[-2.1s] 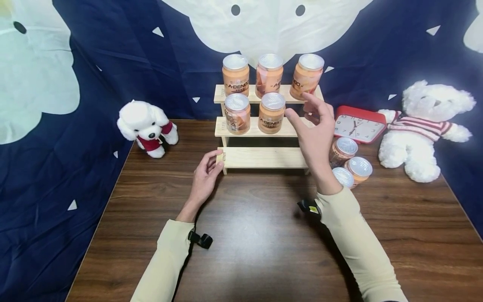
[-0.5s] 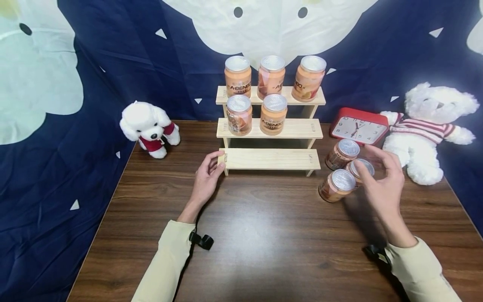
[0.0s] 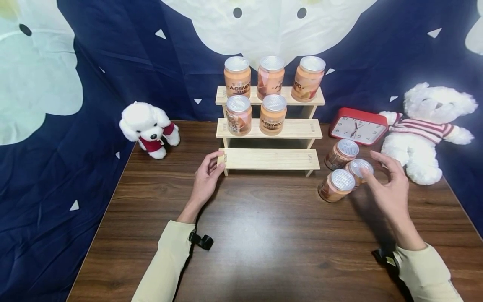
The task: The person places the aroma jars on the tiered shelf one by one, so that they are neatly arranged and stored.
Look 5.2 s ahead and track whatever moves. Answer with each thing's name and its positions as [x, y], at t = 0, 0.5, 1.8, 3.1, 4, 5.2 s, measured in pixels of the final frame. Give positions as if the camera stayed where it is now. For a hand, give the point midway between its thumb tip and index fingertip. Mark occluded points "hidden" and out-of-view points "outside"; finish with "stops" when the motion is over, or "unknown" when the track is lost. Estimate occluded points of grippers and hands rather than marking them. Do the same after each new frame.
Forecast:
orange aroma jar with silver lid: [356, 174] [356, 174] [360, 174] [379, 158] [350, 144] [315, 127]
right hand: [363, 161] [358, 165] [360, 169] [386, 150] [354, 132] [314, 115]

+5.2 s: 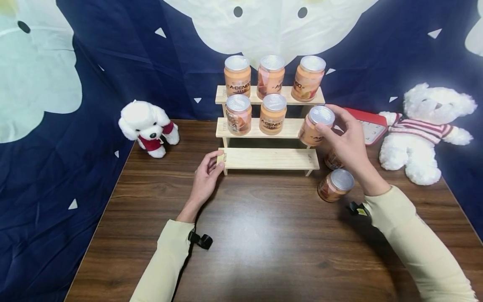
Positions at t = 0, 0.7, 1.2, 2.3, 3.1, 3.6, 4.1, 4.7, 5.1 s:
orange aroma jar with silver lid: [315, 127] [310, 120] stops
right hand: [314, 115] [308, 109] [307, 107] [311, 109] [326, 129] [332, 149] [339, 165] [335, 179] [335, 180]

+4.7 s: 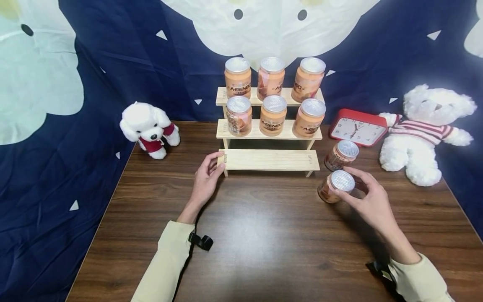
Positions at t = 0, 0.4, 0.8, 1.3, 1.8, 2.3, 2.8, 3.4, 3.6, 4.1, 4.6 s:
orange aroma jar with silver lid: [336, 187] [336, 187] [336, 187] [332, 181] [310, 174] [290, 168] [274, 164] [259, 159] [256, 158] [253, 153] [253, 149]
right hand: [336, 180] [335, 181] [335, 181] [330, 174] [307, 167] [285, 160] [266, 156] [250, 150] [246, 149] [246, 145] [247, 143]

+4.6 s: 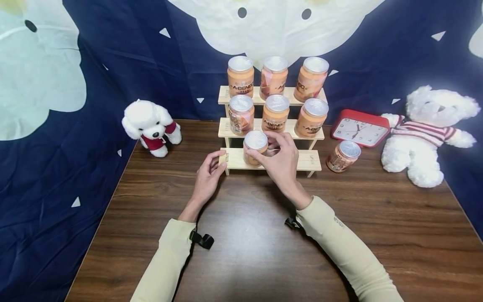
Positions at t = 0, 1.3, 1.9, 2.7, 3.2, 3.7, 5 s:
right hand: [249, 142] [277, 146] [303, 153] [331, 155] [352, 147] [362, 145] [343, 150]

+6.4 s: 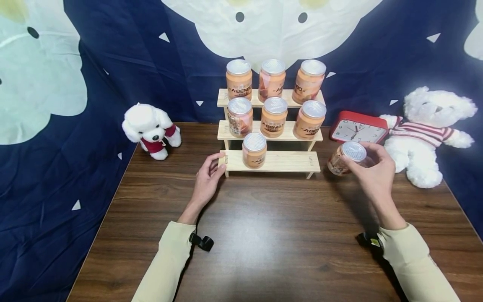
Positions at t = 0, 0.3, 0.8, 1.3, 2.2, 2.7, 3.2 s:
orange aroma jar with silver lid: [346, 159] [342, 158] [325, 161] [310, 161] [295, 155] [293, 151] [293, 152]
right hand: [347, 151] [342, 150] [325, 153] [307, 154] [294, 149] [292, 146] [298, 147]

